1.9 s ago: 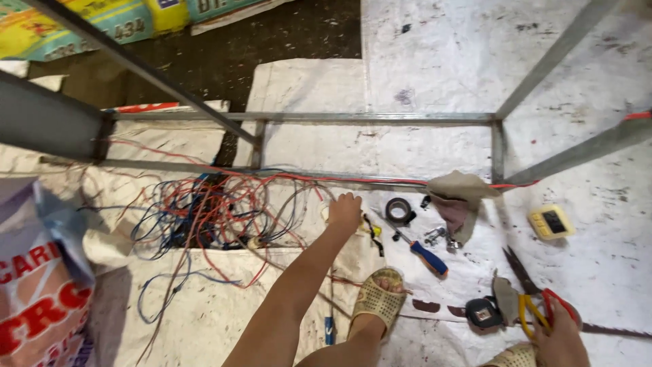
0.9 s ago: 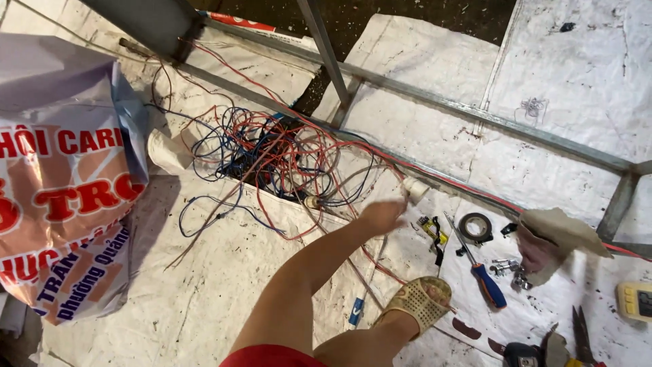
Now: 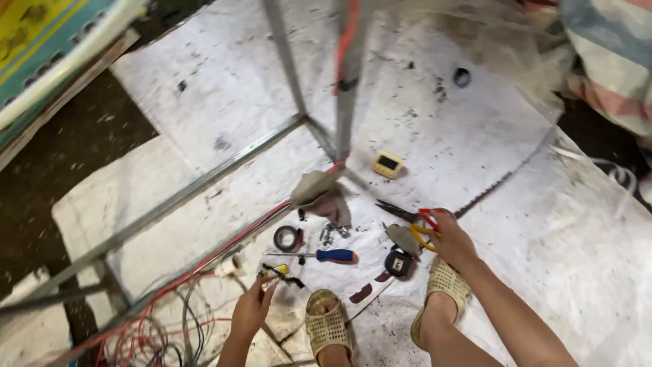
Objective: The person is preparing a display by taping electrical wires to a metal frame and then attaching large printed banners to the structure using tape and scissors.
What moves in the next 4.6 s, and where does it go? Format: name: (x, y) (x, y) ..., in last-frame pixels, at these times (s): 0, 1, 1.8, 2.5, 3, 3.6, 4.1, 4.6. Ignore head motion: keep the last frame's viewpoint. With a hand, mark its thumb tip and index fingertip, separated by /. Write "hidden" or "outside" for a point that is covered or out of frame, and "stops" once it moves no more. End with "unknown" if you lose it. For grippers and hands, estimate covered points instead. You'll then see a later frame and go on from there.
scissors with red and yellow handles: (416, 219) (431, 224) (396, 271) (257, 345) outside outside outside outside
grey sheathed electrical cable: (277, 343) hidden outside outside outside (349, 356) (349, 343) (346, 335)
left hand: (275, 289)/(270, 282) (307, 288)/(311, 278) (252, 354)/(259, 340) (191, 339)/(206, 344) (223, 346)/(228, 342) outside (343, 353)/(332, 344) (340, 337)/(334, 337)
right hand: (431, 236)/(430, 212) (429, 235)/(437, 220) (400, 294)/(410, 263) (245, 337)/(263, 352) outside outside outside outside

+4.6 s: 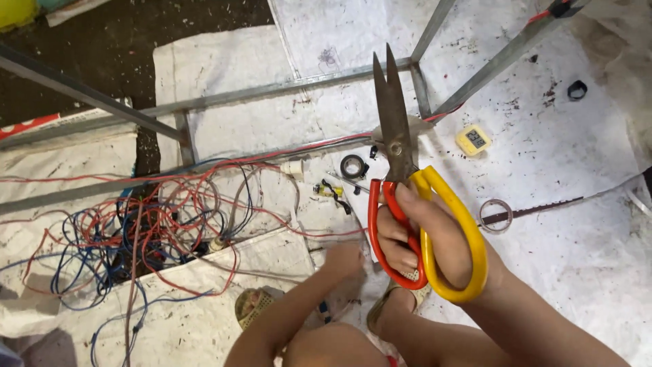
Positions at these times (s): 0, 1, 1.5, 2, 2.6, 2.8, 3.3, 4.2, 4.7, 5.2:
scissors with red and yellow handles: (403, 175) outside outside (450, 342) (497, 364) outside outside (455, 355) (373, 279) (378, 313)
grey sheathed electrical cable: (363, 260) outside outside outside outside outside outside outside outside outside
left hand: (361, 256)/(354, 256) outside outside outside outside outside outside outside outside outside
right hand: (399, 191)/(401, 222) outside outside (384, 360)/(367, 328) outside/(438, 313) outside/(439, 320) outside/(428, 351) outside/(402, 330) (351, 323)/(376, 254) (350, 354)/(398, 286)

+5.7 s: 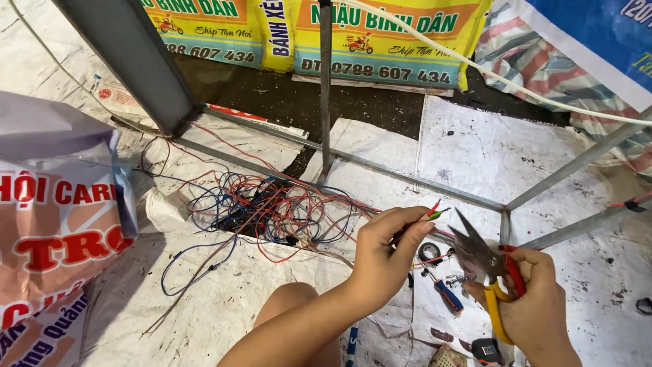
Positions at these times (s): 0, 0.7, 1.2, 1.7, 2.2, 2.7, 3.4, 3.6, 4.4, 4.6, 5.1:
scissors with red and yellow handles: (495, 266) (498, 267) (509, 264) (499, 258) (495, 265) (490, 274) (485, 272) (481, 271) (481, 267) (479, 265) (476, 272)
grey sheathed electrical cable: (425, 219) (434, 226) (441, 236) (435, 227) (440, 231) (442, 233) (441, 232) (439, 233) (431, 242) (433, 242) (441, 245)
left hand: (429, 227)/(431, 215) (434, 232)/(440, 223) (437, 242)/(446, 229) (429, 235)/(432, 222) (436, 238)/(439, 225) (438, 241)/(444, 226) (437, 244)/(439, 226) (431, 245)/(436, 226) (433, 249)/(436, 232) (432, 250)/(436, 232) (439, 249)/(437, 242)
right hand: (466, 290)/(517, 256) (474, 286)/(526, 252) (491, 283)/(540, 250) (481, 270)/(526, 242) (473, 289)/(512, 247) (468, 301)/(492, 262) (461, 310)/(504, 261) (456, 309)/(503, 257) (458, 297)/(505, 254) (458, 293)/(501, 251) (458, 287)/(491, 255)

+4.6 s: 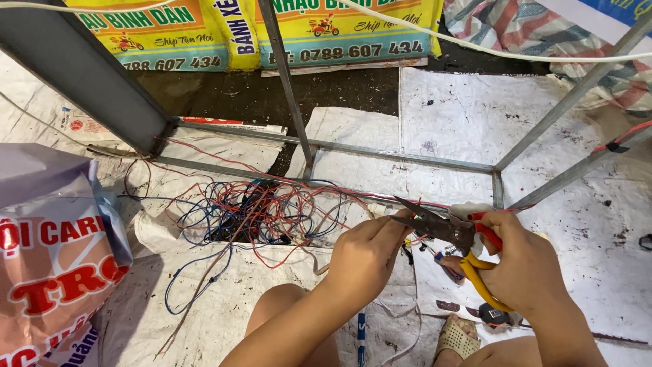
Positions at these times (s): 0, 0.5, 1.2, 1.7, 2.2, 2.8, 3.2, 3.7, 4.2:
scissors with red and yellow handles: (465, 238) (464, 245) (467, 249) (469, 258) (464, 277) (459, 251) (448, 265) (442, 265) (446, 257)
grey sheathed electrical cable: (405, 224) (410, 228) (412, 233) (415, 243) (404, 282) (398, 250) (397, 256) (396, 246) (397, 261)
left hand: (405, 233)/(407, 214) (409, 232)/(406, 225) (400, 247)/(410, 236) (408, 253)/(411, 251) (399, 289)/(391, 301) (418, 265)/(401, 240) (396, 254)/(390, 245) (397, 252)/(403, 261) (395, 261)/(398, 286)
right hand: (447, 269)/(485, 220) (447, 262)/(478, 225) (452, 291)/(479, 232) (458, 297)/(476, 237) (462, 311)/(467, 252) (450, 280)/(454, 235) (441, 295)/(441, 249) (430, 293)/(441, 244) (435, 278)/(454, 232)

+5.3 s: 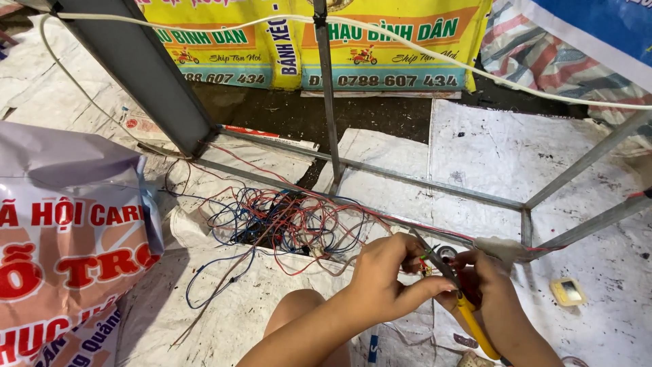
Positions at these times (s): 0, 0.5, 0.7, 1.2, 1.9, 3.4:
scissors with red and yellow handles: (452, 279) (449, 286) (448, 285) (446, 276) (453, 271) (470, 267)
grey sheathed electrical cable: (418, 260) (410, 268) (408, 264) (406, 250) (394, 246) (392, 237)
left hand: (450, 286)/(417, 258) (451, 288)/(408, 282) (448, 282)/(406, 282) (445, 264)/(400, 270) (438, 255)/(396, 265) (400, 255)/(411, 237)
right hand: (441, 302)/(452, 266) (439, 310)/(445, 276) (439, 307)/(448, 275) (436, 296)/(450, 268) (437, 290)/(468, 259) (452, 293)/(476, 255)

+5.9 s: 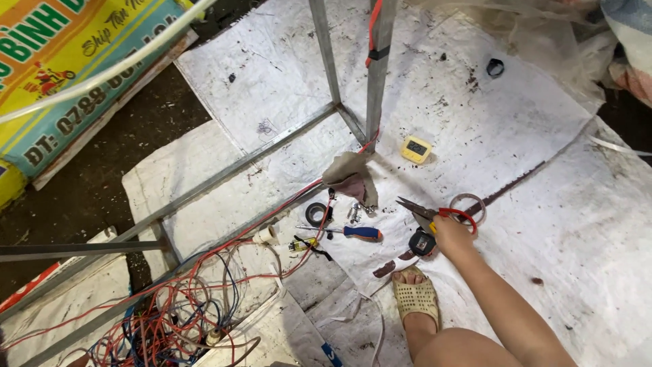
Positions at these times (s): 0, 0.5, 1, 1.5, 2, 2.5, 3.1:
grey sheathed electrical cable: hidden hidden (219, 359) (226, 352) (223, 354) (272, 327) outside
grey-brown sandpaper piece: (424, 221) (424, 221) (424, 221) (424, 221) (424, 221) (418, 225) (339, 261)
right hand: (439, 234)/(437, 226) (439, 249)/(440, 237) (434, 237)/(431, 237) (430, 236)/(427, 236) (436, 243)/(433, 230) (423, 240)/(422, 237) (360, 311)/(354, 311)

